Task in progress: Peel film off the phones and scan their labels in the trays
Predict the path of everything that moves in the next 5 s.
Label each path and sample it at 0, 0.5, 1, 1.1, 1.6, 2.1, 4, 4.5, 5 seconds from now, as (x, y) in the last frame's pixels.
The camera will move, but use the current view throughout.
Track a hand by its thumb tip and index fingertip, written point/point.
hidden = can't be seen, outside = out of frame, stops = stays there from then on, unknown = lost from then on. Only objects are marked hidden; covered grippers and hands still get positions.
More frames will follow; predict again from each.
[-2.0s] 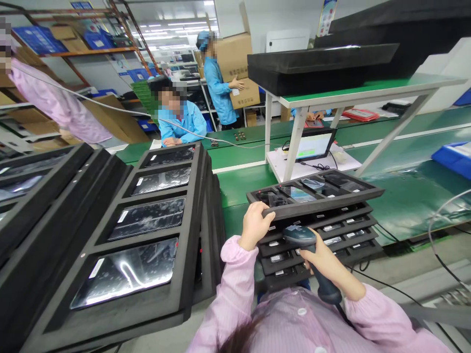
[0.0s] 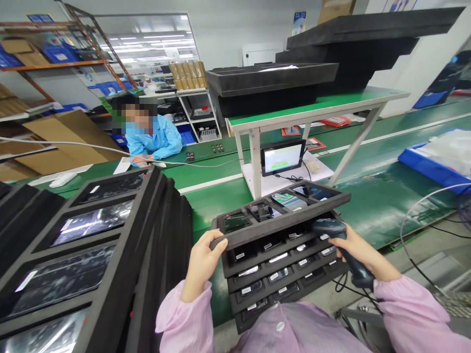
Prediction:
black handheld barcode scanner: (340, 241) (353, 237) (362, 249) (361, 249) (336, 264) (336, 270) (271, 318) (302, 305) (308, 305)
black foam tray holding four phones: (280, 210) (280, 211) (280, 212) (280, 213) (279, 221) (278, 225) stops
left hand: (225, 240)/(224, 241) (226, 238)/(223, 241) (227, 240)/(224, 243) (227, 242)/(224, 244) (233, 269)/(235, 266) (228, 266)/(223, 253) unknown
right hand: (330, 239)/(331, 224) (344, 235)/(342, 218) (353, 250)/(350, 232) (354, 251)/(351, 232) (329, 268)/(326, 245) (325, 274)/(327, 248) (262, 324)/(269, 289) (292, 306)/(297, 278) (301, 312)/(303, 278)

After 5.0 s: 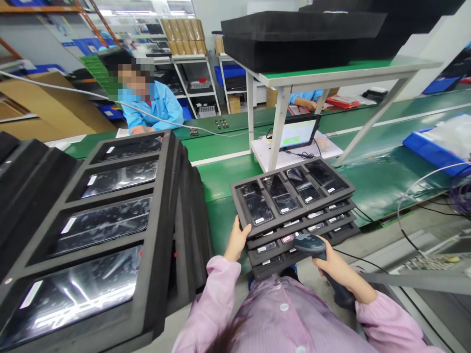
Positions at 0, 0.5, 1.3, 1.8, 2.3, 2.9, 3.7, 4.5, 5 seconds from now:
black handheld barcode scanner: (319, 256) (325, 255) (361, 234) (366, 232) (367, 241) (349, 255) (324, 267) (288, 281) (289, 278)
right hand: (314, 260)/(314, 237) (321, 258)/(319, 235) (354, 236)/(352, 220) (360, 232)/(357, 216) (364, 243)/(360, 226) (345, 257)/(342, 236) (320, 270)/(321, 248) (284, 287)/(286, 260) (286, 288)/(286, 261)

